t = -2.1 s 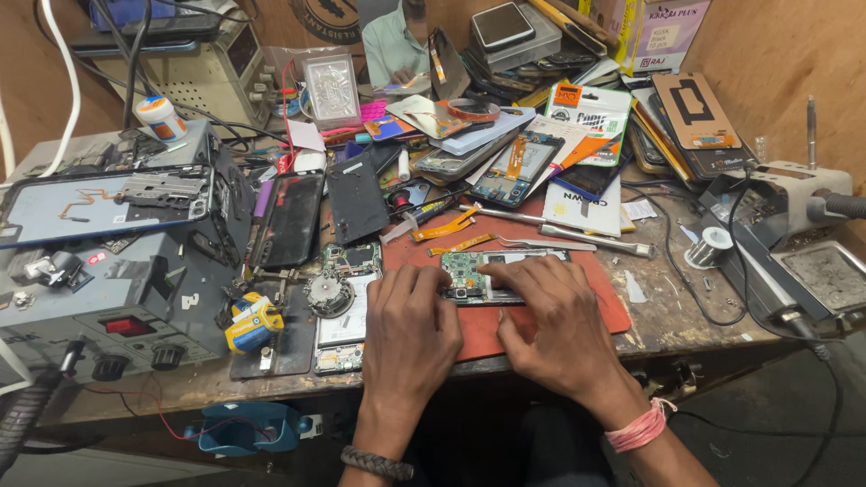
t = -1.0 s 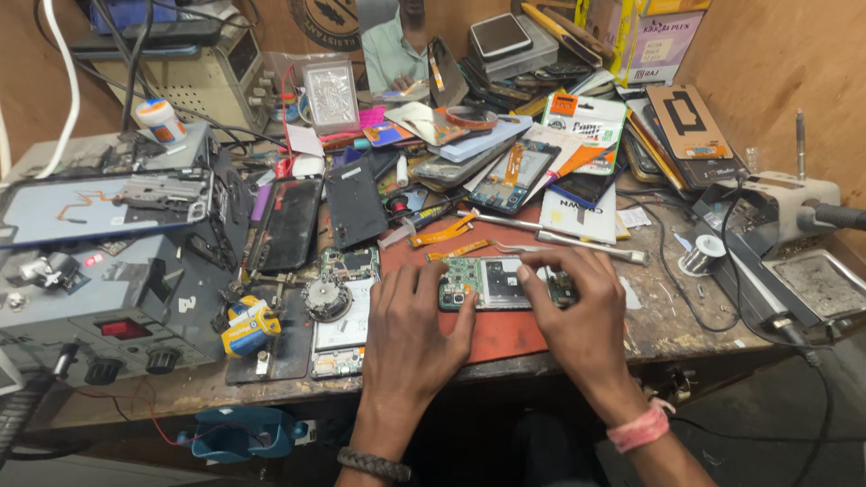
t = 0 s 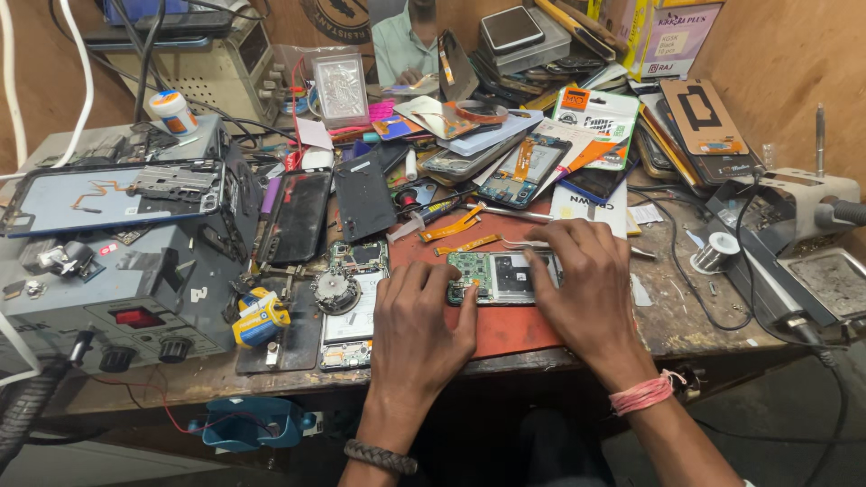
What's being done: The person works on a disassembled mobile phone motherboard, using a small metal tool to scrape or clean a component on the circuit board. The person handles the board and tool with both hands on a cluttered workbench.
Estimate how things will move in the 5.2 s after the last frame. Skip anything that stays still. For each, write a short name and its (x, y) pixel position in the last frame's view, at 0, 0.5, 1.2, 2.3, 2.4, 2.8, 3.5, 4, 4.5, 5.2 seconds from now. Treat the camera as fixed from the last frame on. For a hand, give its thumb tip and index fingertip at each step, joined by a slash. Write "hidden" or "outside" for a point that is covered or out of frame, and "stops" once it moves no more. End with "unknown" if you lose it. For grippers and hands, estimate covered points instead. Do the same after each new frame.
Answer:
left hand: (471, 290)/(454, 277) (471, 292)/(454, 276) (458, 304)/(451, 267) (462, 306)/(438, 235) (467, 302)/(437, 236) (467, 302)/(456, 268) (468, 304)/(460, 277) (465, 304)/(462, 285) stops
right hand: (529, 257)/(533, 237) (503, 292)/(504, 261) (491, 298)/(481, 259) (495, 302)/(501, 236) (495, 300)/(499, 237) (491, 308)/(489, 264) (493, 306)/(487, 285) (494, 306)/(488, 286) (493, 307)/(486, 286) (493, 307)/(495, 287)

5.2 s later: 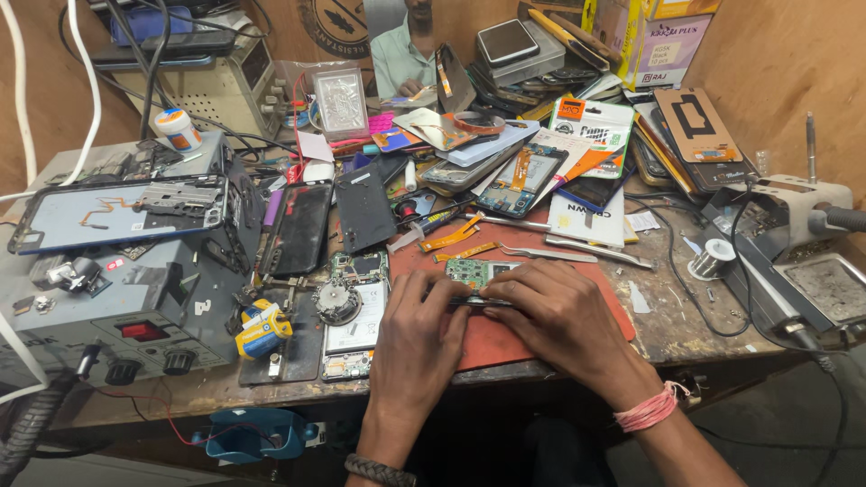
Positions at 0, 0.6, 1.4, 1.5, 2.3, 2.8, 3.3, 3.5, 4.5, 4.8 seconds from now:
left hand: (465, 311)/(462, 291) (464, 313)/(460, 291) (464, 312)/(461, 285) (465, 312)/(463, 287) (460, 315)/(461, 278) (455, 317)/(459, 275) (462, 317)/(443, 251) (467, 318)/(456, 271) (466, 315)/(465, 290) (466, 316)/(466, 291)
right hand: (492, 313)/(493, 294) (494, 314)/(494, 293) (495, 315)/(492, 299) (493, 315)/(492, 298) (496, 324)/(490, 295) (508, 298)/(506, 272) (527, 271)/(532, 251) stops

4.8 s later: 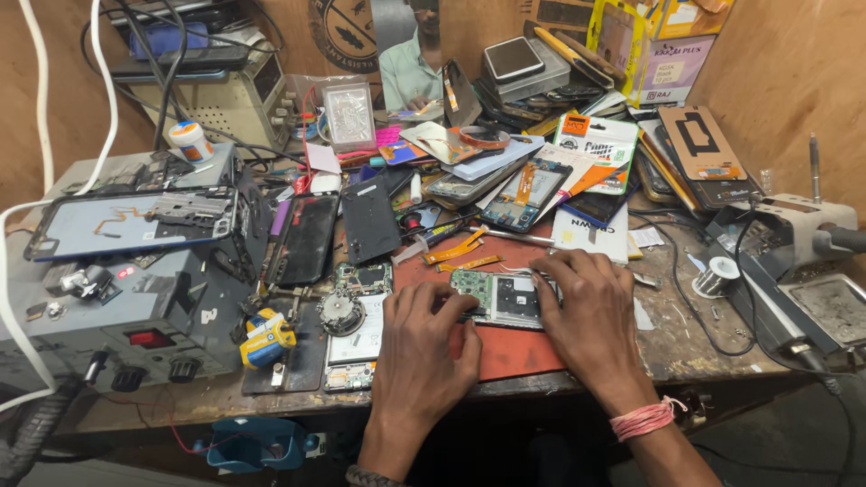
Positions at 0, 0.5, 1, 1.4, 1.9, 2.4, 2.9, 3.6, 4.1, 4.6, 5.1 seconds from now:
left hand: (471, 328)/(471, 303) (472, 327)/(471, 297) (472, 328)/(466, 287) (471, 327)/(464, 285) (474, 327)/(470, 301) (473, 327)/(469, 300) (475, 328)/(468, 285) (474, 328)/(459, 282) (474, 330)/(457, 273) (474, 328)/(467, 290) (474, 327)/(466, 290)
right hand: (537, 280)/(537, 264) (535, 284)/(536, 269) (538, 283)/(534, 267) (538, 282)/(536, 262) (538, 281)/(536, 265) (509, 303)/(512, 281) (506, 339)/(495, 284) (517, 332)/(505, 268) (519, 326)/(513, 263) (520, 318)/(518, 263) (533, 286)/(533, 264)

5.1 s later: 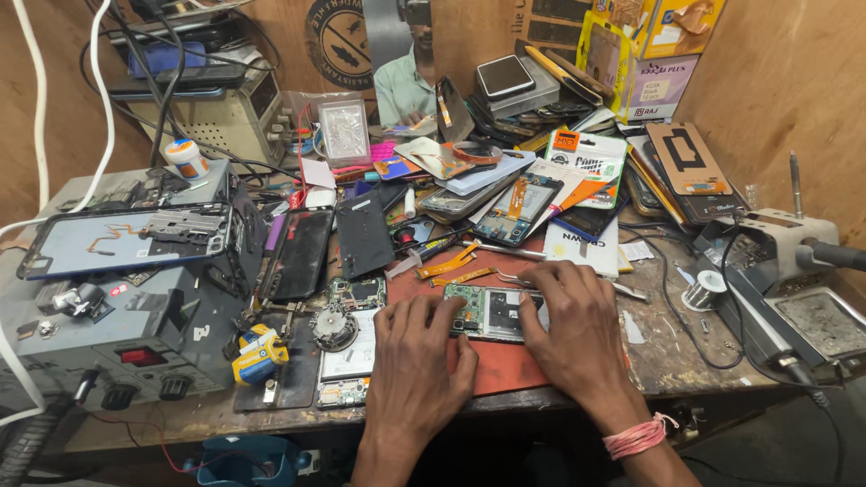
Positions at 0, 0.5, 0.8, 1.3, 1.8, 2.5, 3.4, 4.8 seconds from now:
right hand: (524, 299)/(523, 277) (482, 351)/(472, 309) (482, 351)/(474, 313) (498, 346)/(491, 287) (517, 350)/(489, 295) (522, 344)/(493, 291) (522, 348)/(495, 295) (517, 357)/(485, 305)

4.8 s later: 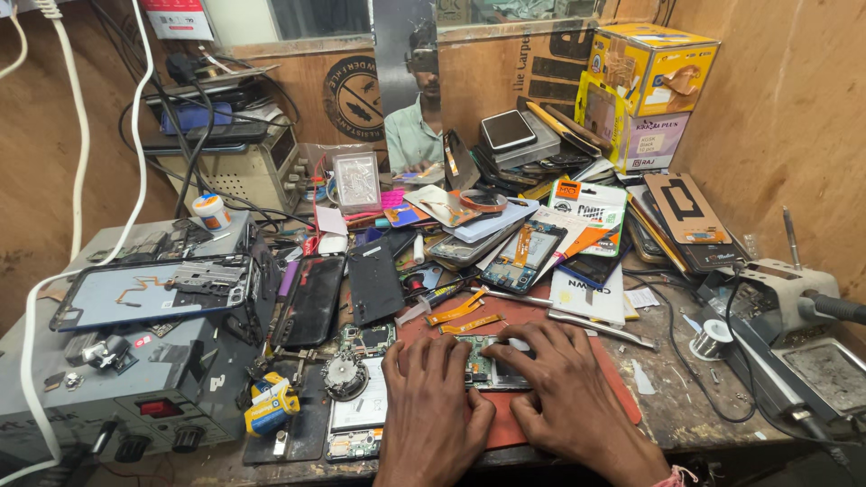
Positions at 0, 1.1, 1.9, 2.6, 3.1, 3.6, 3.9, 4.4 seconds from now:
left hand: (475, 395)/(462, 343) (472, 392)/(472, 371) (474, 390)/(473, 368) (470, 387)/(468, 367) (474, 390)/(473, 368) (481, 393)/(465, 360) (479, 395)/(478, 379) (482, 390)/(470, 361)
right hand: (524, 401)/(491, 348) (546, 346)/(537, 329) (559, 429)/(558, 407) (547, 413)/(553, 371) (536, 393)/(543, 338) (562, 385)/(545, 325) (584, 347)/(575, 325) (575, 355)/(564, 337)

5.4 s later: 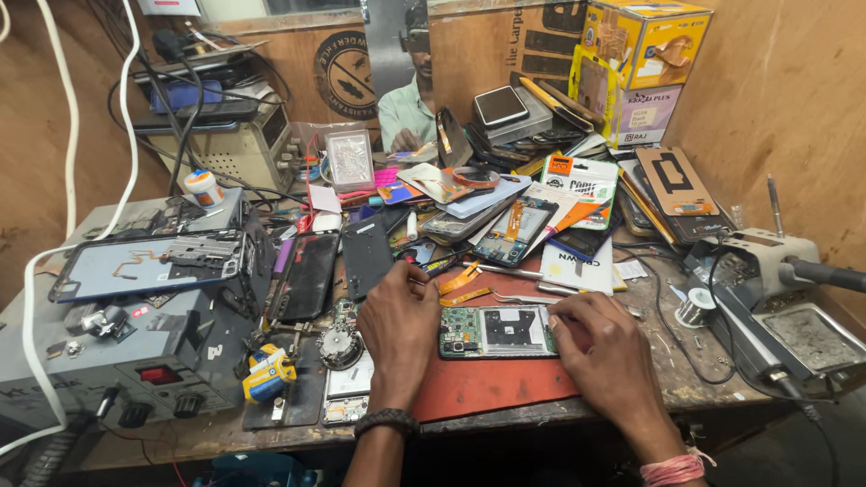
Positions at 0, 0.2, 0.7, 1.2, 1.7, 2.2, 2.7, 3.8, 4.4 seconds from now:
orange flex ribbon cable: (467, 296) (467, 296) (467, 301) (465, 294) (489, 307) (518, 323) (514, 336) (506, 337) (505, 339)
left hand: (430, 284)/(422, 284) (428, 280)/(417, 283) (433, 302)/(427, 301) (437, 304)/(426, 300) (438, 296)/(428, 294) (491, 327)/(489, 323) (478, 326)/(484, 320) (461, 337)/(471, 325) (458, 345)/(474, 333)
right hand: (555, 323)/(557, 312) (554, 322)/(557, 312) (554, 323)/(557, 314) (553, 322)/(557, 313) (554, 328)/(558, 317) (538, 346)/(548, 277) (543, 348)/(538, 324) (545, 345)/(529, 324) (547, 348)/(530, 326)

